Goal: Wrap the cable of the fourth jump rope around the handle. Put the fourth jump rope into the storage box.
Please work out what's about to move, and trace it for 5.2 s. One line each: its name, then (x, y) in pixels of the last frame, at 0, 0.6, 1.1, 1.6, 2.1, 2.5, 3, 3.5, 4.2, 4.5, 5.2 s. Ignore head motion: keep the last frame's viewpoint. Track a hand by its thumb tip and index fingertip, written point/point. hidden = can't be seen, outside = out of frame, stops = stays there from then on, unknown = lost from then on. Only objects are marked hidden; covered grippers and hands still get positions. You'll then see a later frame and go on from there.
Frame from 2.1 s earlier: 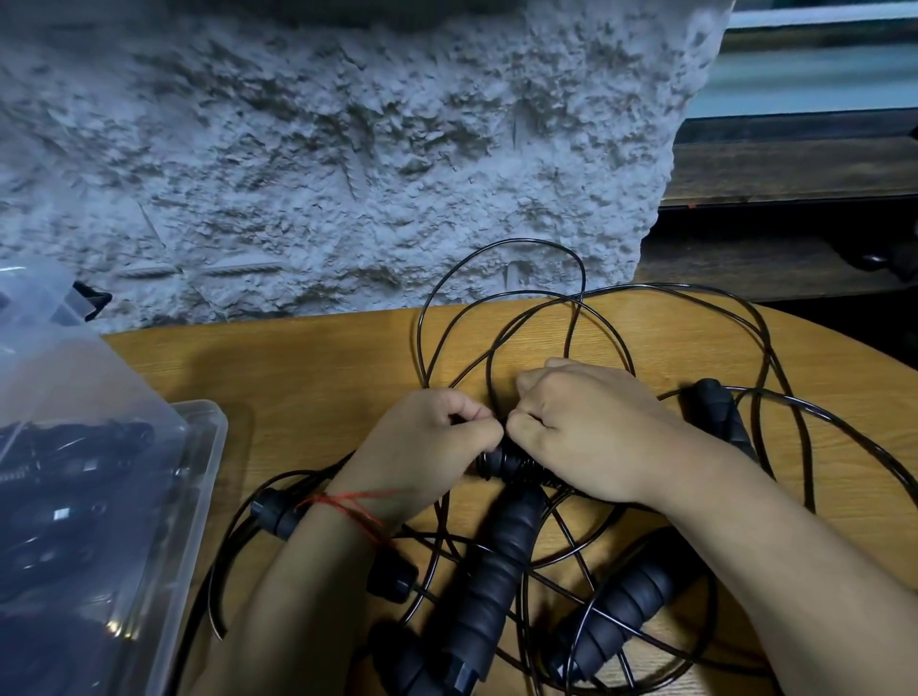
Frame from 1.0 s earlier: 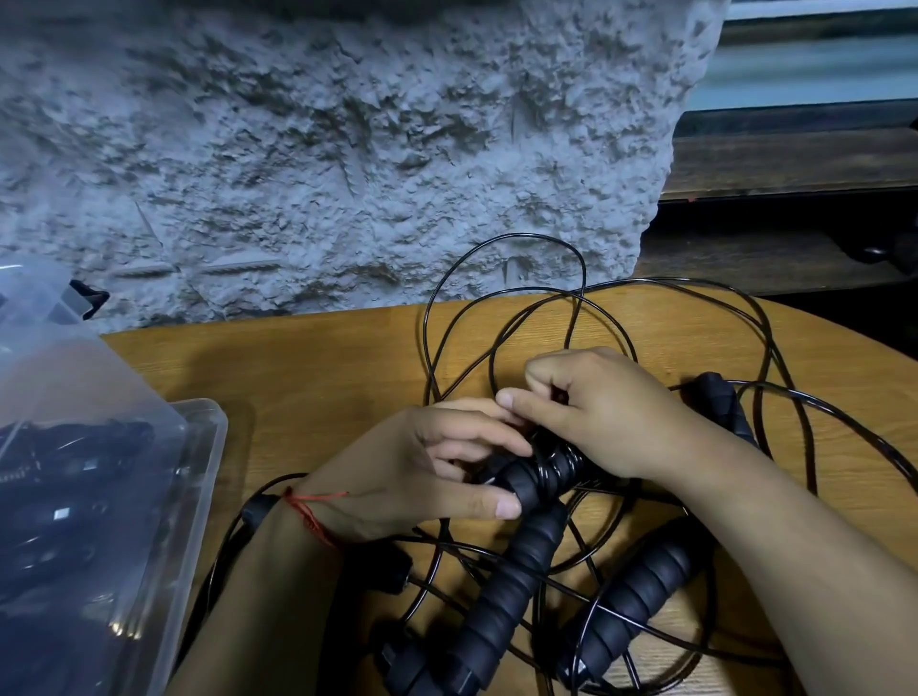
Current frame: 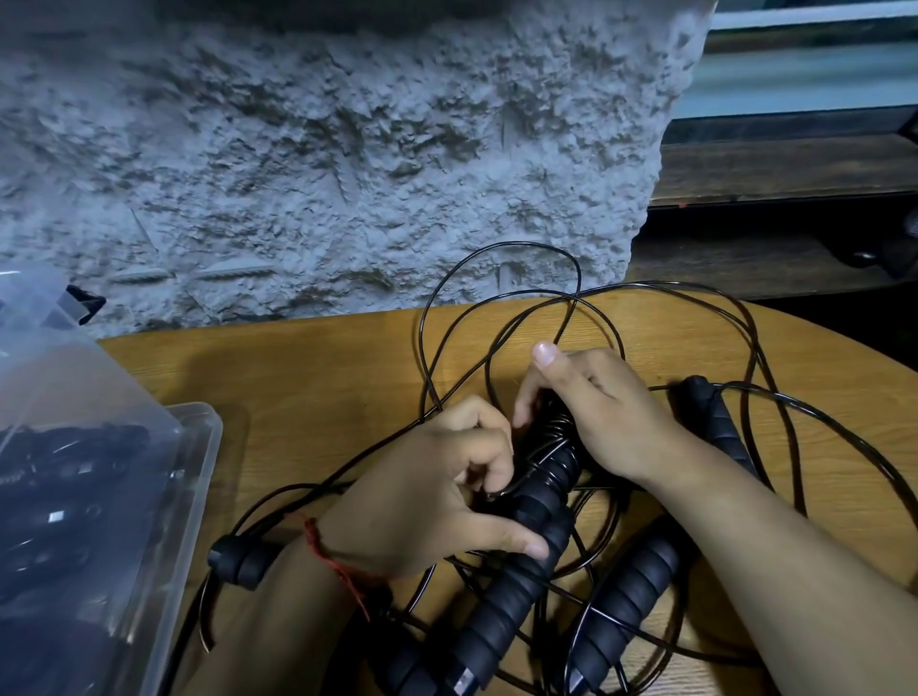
coiled black jump rope: (549, 456) (535, 419) (550, 402) (545, 405) (545, 373) (508, 374) (412, 368) (230, 480) hidden hidden outside
clear plastic storage box: (72, 491) (72, 491) (72, 491) (72, 491) (72, 491) (72, 491) (72, 491) (72, 491) (72, 491) (72, 491) (168, 462)
left hand: (546, 547)/(487, 497) (491, 415)/(433, 442) (499, 422)/(472, 398) unknown
right hand: (538, 337)/(515, 414) (525, 352)/(527, 402) (531, 321)/(584, 396) (523, 327)/(532, 407) (560, 294)/(578, 381) (518, 336)/(493, 342) (406, 312)/(395, 305) (90, 399)/(186, 346) unknown

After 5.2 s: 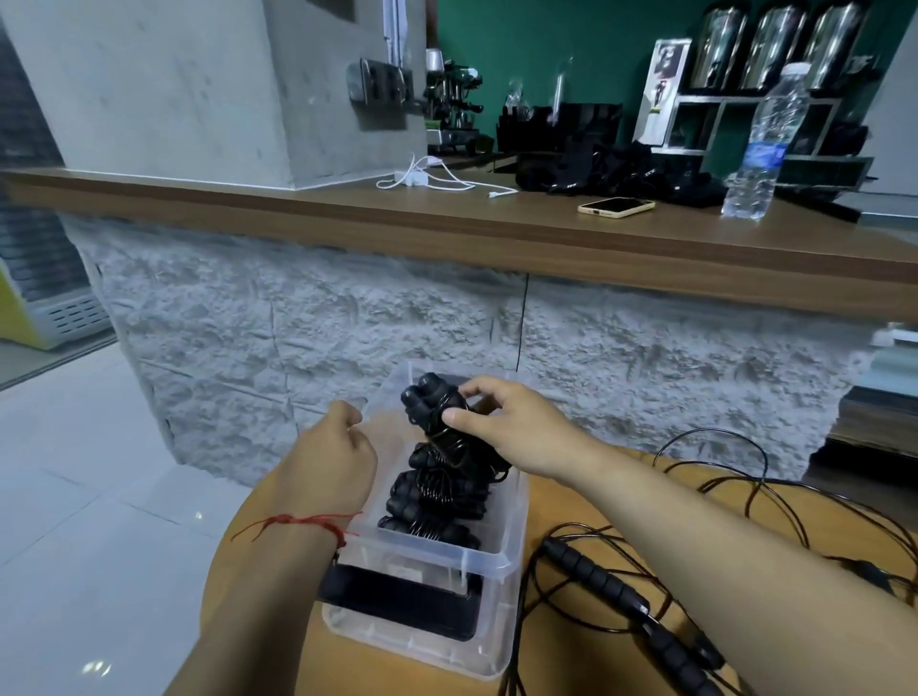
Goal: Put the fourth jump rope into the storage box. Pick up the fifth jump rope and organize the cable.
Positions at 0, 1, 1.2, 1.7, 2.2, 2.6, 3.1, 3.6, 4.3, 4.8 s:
coiled black jump rope: (452, 428) (427, 519) hidden hidden hidden hidden hidden hidden hidden hidden
clear plastic storage box: (430, 495) (455, 480) (452, 481) (454, 477) (455, 478) (454, 480) (448, 486) (428, 490) (412, 476) (412, 476)
black jump rope with foam handles: (721, 623) (721, 623) (721, 623) (721, 623) (721, 623) (721, 623) (721, 623) (721, 623) (721, 623) (745, 618)
left hand: (350, 427)/(358, 416) (344, 422)/(350, 413) (342, 426)/(347, 417) (349, 426)/(350, 415) (349, 433)/(349, 415) (347, 434)/(349, 415) (354, 450)/(362, 429) (406, 443)/(405, 430) (668, 632)/(674, 612) (763, 628)/(740, 588)
right hand: (444, 406)/(451, 398) (411, 569)/(426, 552) (437, 563)/(441, 551) (429, 521)/(439, 535) (446, 539)/(410, 538) (403, 528)/(400, 522) (432, 541)/(420, 521) (523, 476)/(518, 443) outside/(909, 648) outside

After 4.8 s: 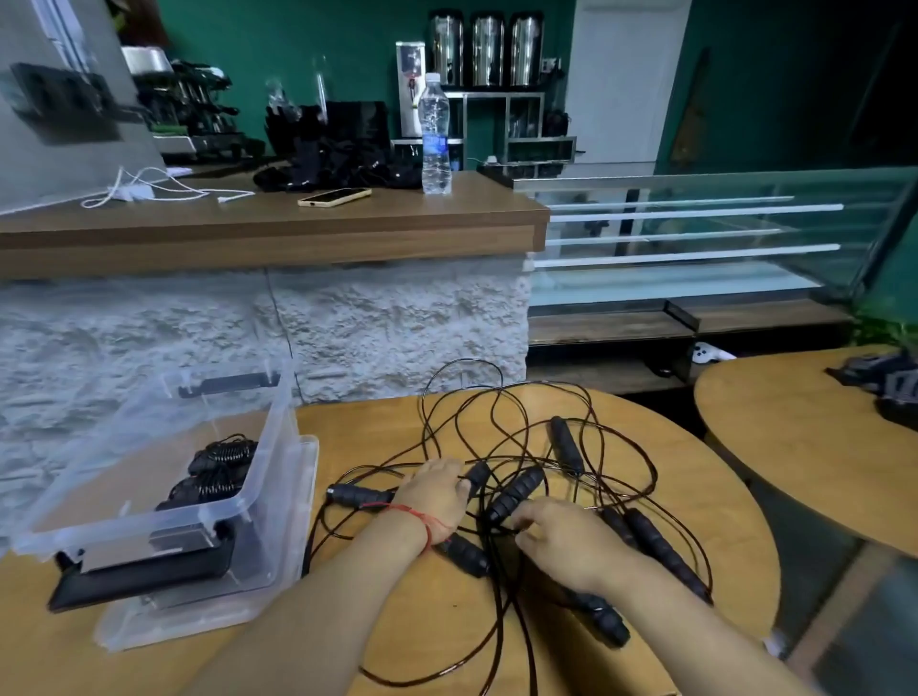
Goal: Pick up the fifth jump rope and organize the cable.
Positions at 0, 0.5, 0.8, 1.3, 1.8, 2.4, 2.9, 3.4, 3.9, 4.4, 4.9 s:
black jump rope with foam handles: (565, 446) (565, 446) (565, 446) (565, 446) (560, 444) (567, 453) (544, 424) (462, 344) (383, 283) (226, 203) (335, 252)
black jump rope with foam handles: (473, 479) (465, 488) (448, 468) (450, 486) (453, 499) (448, 497) (449, 493) (448, 509) stops
left hand: (466, 477)/(460, 459) (473, 477)/(453, 488) (457, 478)/(442, 501) (445, 479)/(432, 459) (456, 515)/(435, 491) (444, 506)/(429, 508) (446, 504)/(431, 497) (473, 395)/(443, 374) (414, 287)/(411, 297) (276, 213)/(261, 219) (374, 267)/(366, 285)
right hand: (518, 532)/(507, 521) (506, 533)/(512, 480) (510, 533)/(513, 484) (521, 487)/(520, 470) (564, 424)/(559, 406) (545, 438)/(567, 427) (527, 416)/(544, 419) (450, 342)/(459, 332) (448, 362)/(445, 388) (524, 413)/(542, 439) (495, 315)/(499, 339)

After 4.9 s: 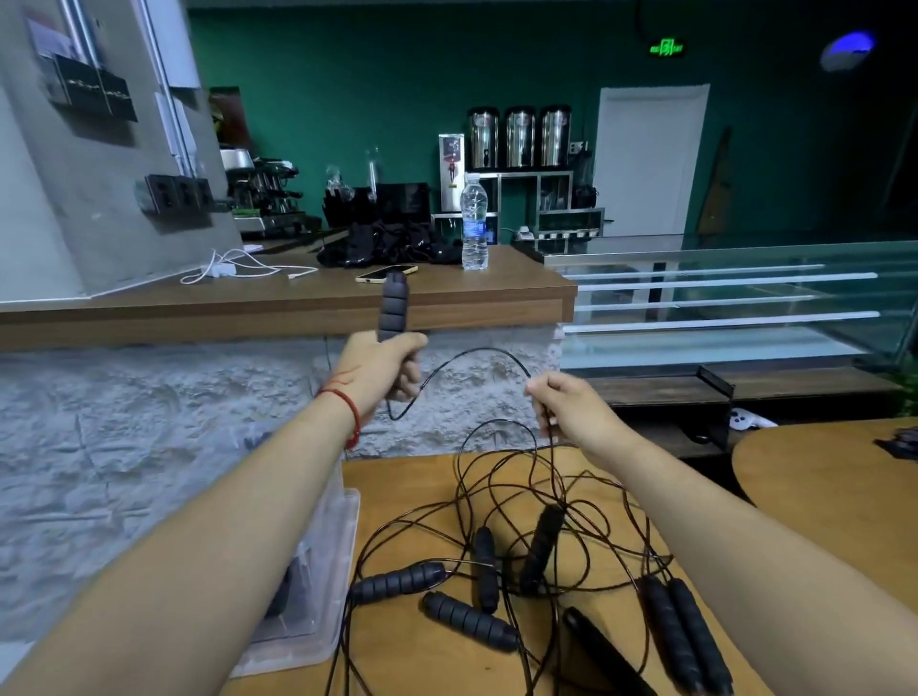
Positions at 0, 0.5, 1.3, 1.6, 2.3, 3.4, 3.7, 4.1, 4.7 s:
black jump rope with foam handles: (393, 330) (454, 339) (349, 300) (439, 355) (383, 306) (346, 292) (346, 294) (355, 308) (401, 338)
left hand: (425, 342)/(417, 358) (491, 337)/(491, 338) (390, 297)/(377, 306) (475, 356)/(471, 375) (413, 302)/(416, 316) (383, 276)/(379, 289) (385, 280)/(385, 295) (393, 297)/(391, 309) (435, 321)/(444, 337)
right hand: (529, 384)/(533, 406) (480, 353)/(491, 373) (525, 435)/(547, 452) (496, 386)/(520, 401) (522, 484)/(538, 484) (442, 510)/(436, 480) (432, 483)/(445, 451) (418, 478)/(415, 483) (441, 403)/(435, 423)

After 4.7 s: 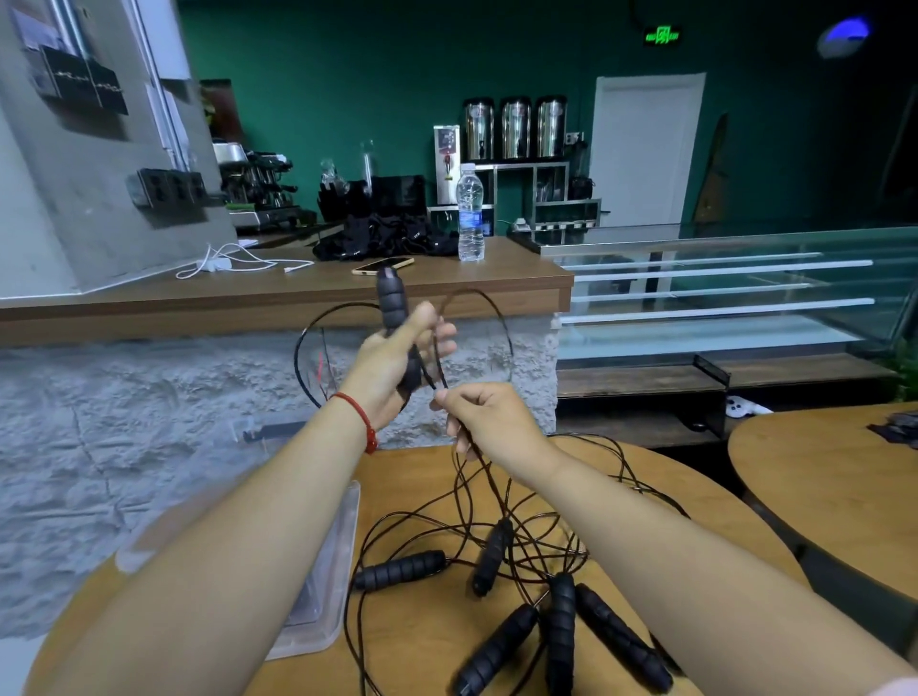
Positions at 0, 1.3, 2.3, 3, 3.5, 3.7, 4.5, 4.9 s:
black jump rope with foam handles: (399, 327) (367, 308) (431, 357) (310, 283) (416, 339) (462, 383) (352, 290) (312, 283)
left hand: (432, 310)/(442, 326) (405, 310)/(393, 322) (464, 338)/(461, 357) (345, 259)/(336, 290) (451, 339)/(446, 360) (496, 376)/(488, 404) (385, 270)/(377, 292) (352, 260)/(341, 283)
right hand: (439, 392)/(433, 411) (523, 429)/(525, 449) (467, 401)/(481, 407) (541, 459)/(549, 484) (516, 403)/(518, 425) (485, 397)/(493, 422) (514, 450)/(541, 474) (542, 451)/(558, 474)

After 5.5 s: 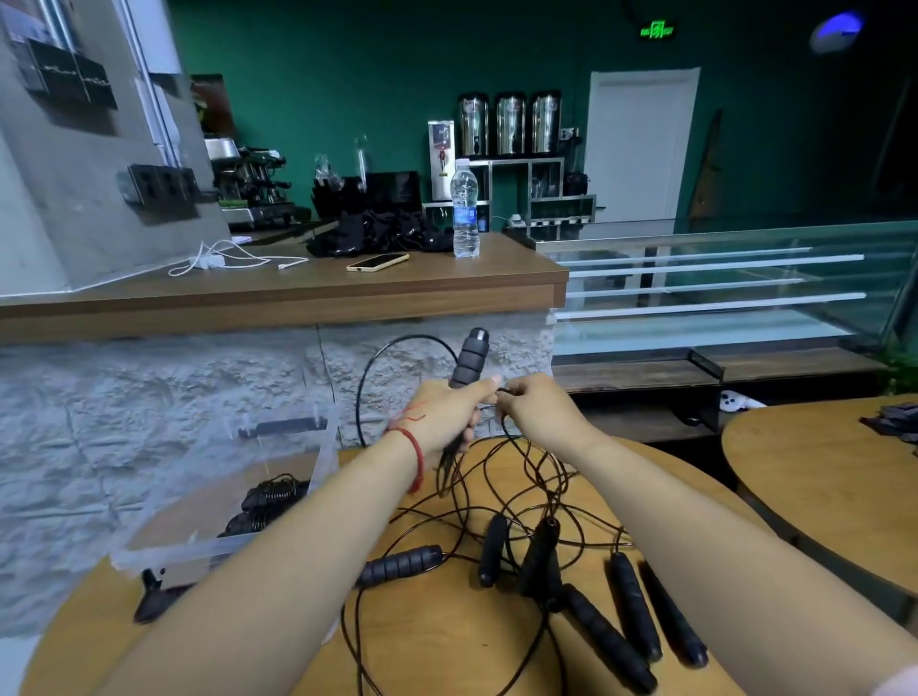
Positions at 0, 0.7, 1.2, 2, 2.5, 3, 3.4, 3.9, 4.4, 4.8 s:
black jump rope with foam handles: (462, 385) (395, 317) (338, 298) (305, 345) (405, 378) (424, 384) (396, 386) (410, 398) (430, 412) (455, 422)
left hand: (496, 376)/(494, 397) (433, 317)/(425, 328) (373, 291)/(364, 298) (337, 332)/(330, 341) (436, 361)/(448, 370) (459, 371)/(457, 391) (415, 351)/(430, 386) (435, 389)/(435, 397) (469, 402)/(466, 414) (495, 433)/(489, 447)
right hand: (495, 395)/(506, 418) (504, 415)/(530, 437) (536, 415)/(527, 405) (531, 403)/(528, 424) (524, 378)/(537, 412) (501, 429)/(529, 441) (522, 426)/(519, 404) (502, 417)/(492, 406) (493, 422)/(487, 407) (489, 429)/(473, 415)

